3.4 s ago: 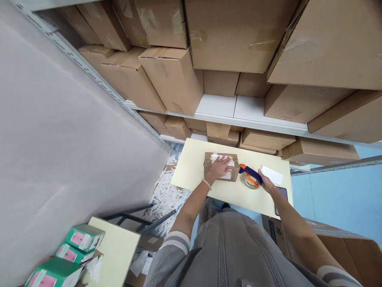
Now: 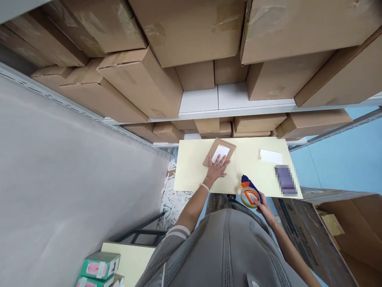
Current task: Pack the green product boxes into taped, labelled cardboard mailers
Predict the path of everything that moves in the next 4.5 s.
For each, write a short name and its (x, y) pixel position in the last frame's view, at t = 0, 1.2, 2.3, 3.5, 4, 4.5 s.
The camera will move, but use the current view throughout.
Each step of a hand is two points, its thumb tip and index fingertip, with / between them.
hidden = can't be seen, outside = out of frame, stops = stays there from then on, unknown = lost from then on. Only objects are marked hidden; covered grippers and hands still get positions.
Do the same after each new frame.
blue and orange tape dispenser: (249, 193) (238, 185) (251, 198) (235, 181) (235, 187) (232, 188)
left hand: (226, 175)/(230, 162) (232, 173)/(232, 164) (233, 167)/(236, 159) (234, 167)/(237, 158) unknown
right hand: (250, 197)/(253, 192) (241, 185)/(241, 180) (255, 201)/(255, 195) (237, 185)/(236, 177) (238, 182)/(237, 182) (235, 187)/(233, 191)

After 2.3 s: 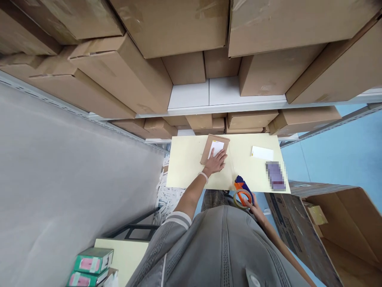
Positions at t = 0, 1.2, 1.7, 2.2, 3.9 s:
blue and orange tape dispenser: (242, 193) (228, 177) (227, 183) (225, 184) (248, 178)
right hand: (245, 197)/(245, 191) (227, 181)/(227, 173) (229, 178)/(228, 179) (226, 183)/(224, 187) (226, 143)/(221, 146)

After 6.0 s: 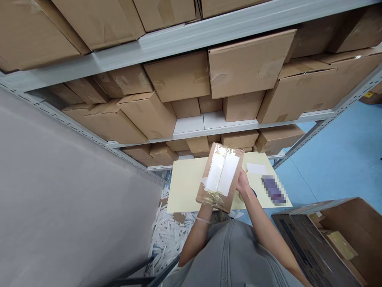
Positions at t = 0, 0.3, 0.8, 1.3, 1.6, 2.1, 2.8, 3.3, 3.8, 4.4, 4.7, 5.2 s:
small cardboard mailer box: (221, 177) (210, 175) (210, 170) (218, 171) (216, 175) (212, 172) (209, 171) stops
white adhesive label: (257, 168) (257, 168) (257, 168) (257, 168) (257, 168) (257, 168) (257, 168) (256, 167) (256, 167) (251, 154) (241, 155) (212, 147)
right hand: (235, 162)/(225, 164) (239, 159)/(236, 154) (227, 167)/(219, 165) (233, 169)/(225, 171) (227, 183)/(222, 181) (229, 189)/(223, 186) (259, 184)/(254, 182) (261, 188)/(260, 186) (271, 190)/(267, 190) (257, 168)/(262, 164) (251, 159)/(248, 158) (257, 163)/(256, 163)

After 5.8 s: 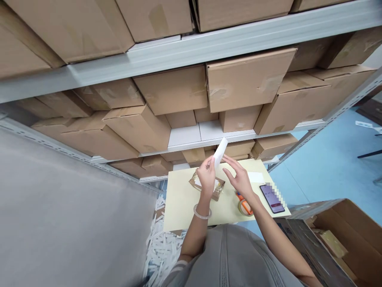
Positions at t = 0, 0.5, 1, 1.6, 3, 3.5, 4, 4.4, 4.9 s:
white adhesive label: (220, 151) (193, 163) (189, 161) (173, 179) (201, 170) (159, 183) (101, 263) outside (66, 278)
label backing paper: hidden hidden hidden hidden hidden (193, 168) (90, 183) (99, 262) hidden
left hand: (213, 160)/(214, 157) (203, 183)/(203, 166) (190, 183)/(196, 168) (170, 189)/(179, 180) (179, 176)/(184, 176) (134, 192)/(142, 190) unknown
right hand: (225, 169)/(221, 159) (205, 179)/(202, 165) (199, 174)/(201, 174) (179, 183)/(180, 180) (208, 178)/(208, 179) (211, 160)/(211, 161) (109, 187)/(109, 189) (105, 235)/(102, 229) (88, 256)/(69, 257)

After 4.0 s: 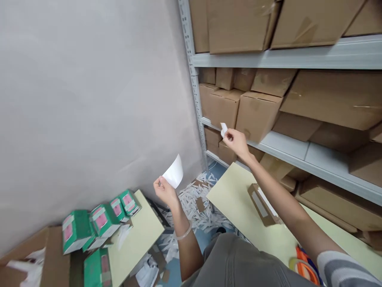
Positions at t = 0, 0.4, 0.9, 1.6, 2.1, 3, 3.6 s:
small cardboard mailer box: (264, 204) (264, 204) (264, 204) (264, 204) (264, 204) (271, 202) (271, 198)
white adhesive label: (208, 174) (167, 183) (201, 165) (299, 181) (306, 186) (272, 200) (271, 196)
label backing paper: (224, 129) (186, 174) hidden hidden hidden hidden hidden
right hand: (226, 139)/(224, 140) (196, 164)/(194, 159) (210, 164)/(203, 157) (312, 186)/(306, 183) (324, 193)/(317, 196) (280, 208)/(282, 210) (283, 195)/(295, 193)

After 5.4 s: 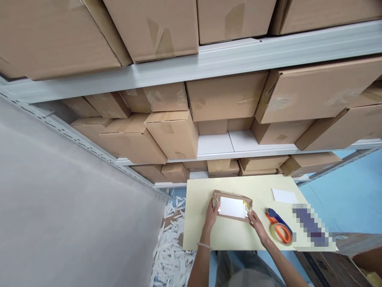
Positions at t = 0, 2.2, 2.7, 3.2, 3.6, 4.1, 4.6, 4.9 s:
small cardboard mailer box: (232, 206) outside stops
white adhesive label: (232, 207) outside hidden hidden hidden hidden hidden hidden
left hand: (219, 203)/(217, 198) outside outside outside outside (289, 284)/(285, 284) outside outside

